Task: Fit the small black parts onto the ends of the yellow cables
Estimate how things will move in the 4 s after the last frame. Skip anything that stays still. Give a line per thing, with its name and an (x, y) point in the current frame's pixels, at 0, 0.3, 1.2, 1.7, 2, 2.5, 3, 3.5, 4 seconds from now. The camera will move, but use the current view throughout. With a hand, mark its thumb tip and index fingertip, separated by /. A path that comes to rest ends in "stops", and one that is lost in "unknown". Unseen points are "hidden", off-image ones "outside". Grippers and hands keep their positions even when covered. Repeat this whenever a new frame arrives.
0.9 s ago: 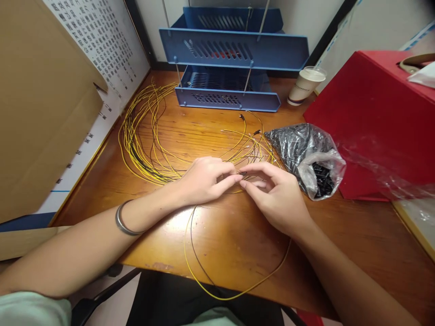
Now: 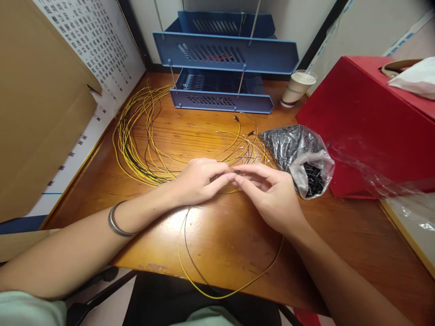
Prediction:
left hand: (234, 177)/(227, 184) (234, 177)/(226, 185) (235, 190)/(221, 193) (237, 182)/(240, 168) (234, 179)/(243, 160) (235, 178)/(243, 164) (236, 202)/(224, 188) (231, 192)/(223, 190) (230, 194)/(218, 190)
right hand: (235, 179)/(231, 172) (235, 177)/(231, 173) (229, 187)/(224, 191) (234, 172)/(232, 167) (233, 170)/(237, 165) (241, 163)/(244, 164) (238, 159)/(239, 163) (230, 164)/(232, 167) (225, 162)/(227, 166)

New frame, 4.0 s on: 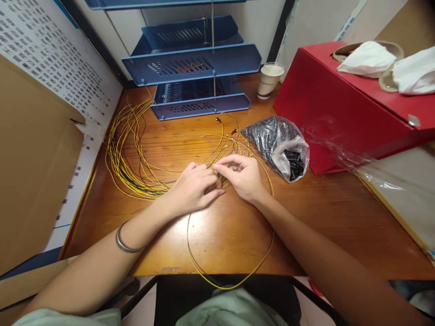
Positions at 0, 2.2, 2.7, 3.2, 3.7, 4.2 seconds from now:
yellow and black cable pair: (230, 288) (230, 255) (228, 255) (236, 256) stops
right hand: (211, 167)/(214, 169) (246, 138)/(244, 142) (247, 139)/(246, 144) stops

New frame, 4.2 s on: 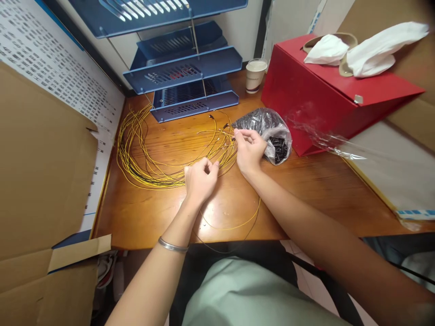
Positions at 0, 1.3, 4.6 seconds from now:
yellow and black cable pair: (232, 228) (228, 230) (236, 194)
left hand: (217, 162)/(211, 175) (189, 144)/(183, 155) unknown
right hand: (235, 129)/(236, 132) (223, 138)/(225, 140) unknown

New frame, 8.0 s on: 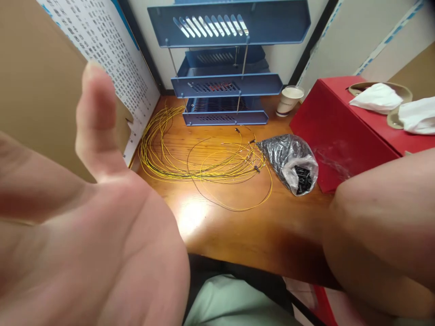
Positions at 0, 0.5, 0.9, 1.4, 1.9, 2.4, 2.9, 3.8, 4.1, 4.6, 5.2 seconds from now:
yellow and black cable pair: (243, 210) (243, 210) (243, 210) (237, 212) (235, 213) (232, 217) (230, 218) (229, 218) (229, 221) (231, 224) (230, 226)
small black connector: (257, 168) (257, 168) (257, 168) (255, 169) (256, 167) (263, 158) hidden hidden hidden hidden hidden

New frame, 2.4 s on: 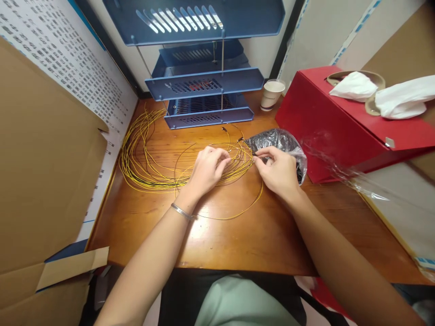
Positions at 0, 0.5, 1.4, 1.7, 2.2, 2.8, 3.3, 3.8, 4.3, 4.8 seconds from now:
yellow and black cable pair: (229, 218) (228, 220) (226, 220) (227, 222) (229, 226) stops
left hand: (229, 160)/(229, 161) (221, 153)/(222, 156) (197, 154)/(197, 155) (198, 159)/(197, 161) (228, 157)/(228, 159) (237, 164)/(236, 168) (239, 167)/(238, 173) (240, 169)/(238, 175) (240, 171)/(238, 177) (237, 164)/(237, 164)
right hand: (255, 158)/(254, 155) (235, 171)/(236, 172) (236, 169)/(238, 171) (235, 170)/(235, 171) (234, 167)/(232, 160) (241, 161)/(239, 161) (240, 162)/(236, 161) (242, 161)/(239, 160) (243, 161)/(240, 160) (237, 167)/(233, 167)

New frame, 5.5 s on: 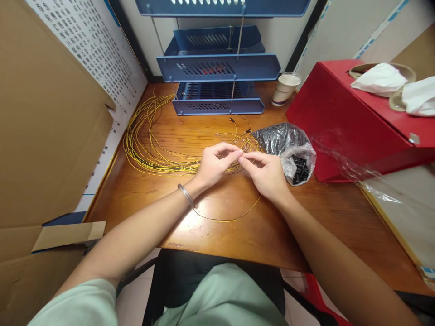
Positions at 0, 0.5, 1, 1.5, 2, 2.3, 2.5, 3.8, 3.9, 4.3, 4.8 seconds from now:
left hand: (245, 153)/(242, 155) (240, 143)/(234, 152) (247, 154)/(247, 154) (244, 152)/(239, 155) (245, 149)/(242, 152) (245, 150)/(241, 154) (247, 151)/(238, 159) (242, 147)/(241, 153) (244, 151)/(243, 156) (244, 157)/(245, 160) (244, 154)/(237, 162)
right hand: (239, 158)/(235, 160) (240, 157)/(239, 161) (241, 158)/(240, 163) (238, 160)/(237, 165) (238, 160)/(236, 164) (238, 161)/(236, 165) (236, 163)/(235, 167) (244, 152)/(243, 151) (244, 153)/(243, 151) (244, 153)/(242, 155) (243, 153)/(240, 154)

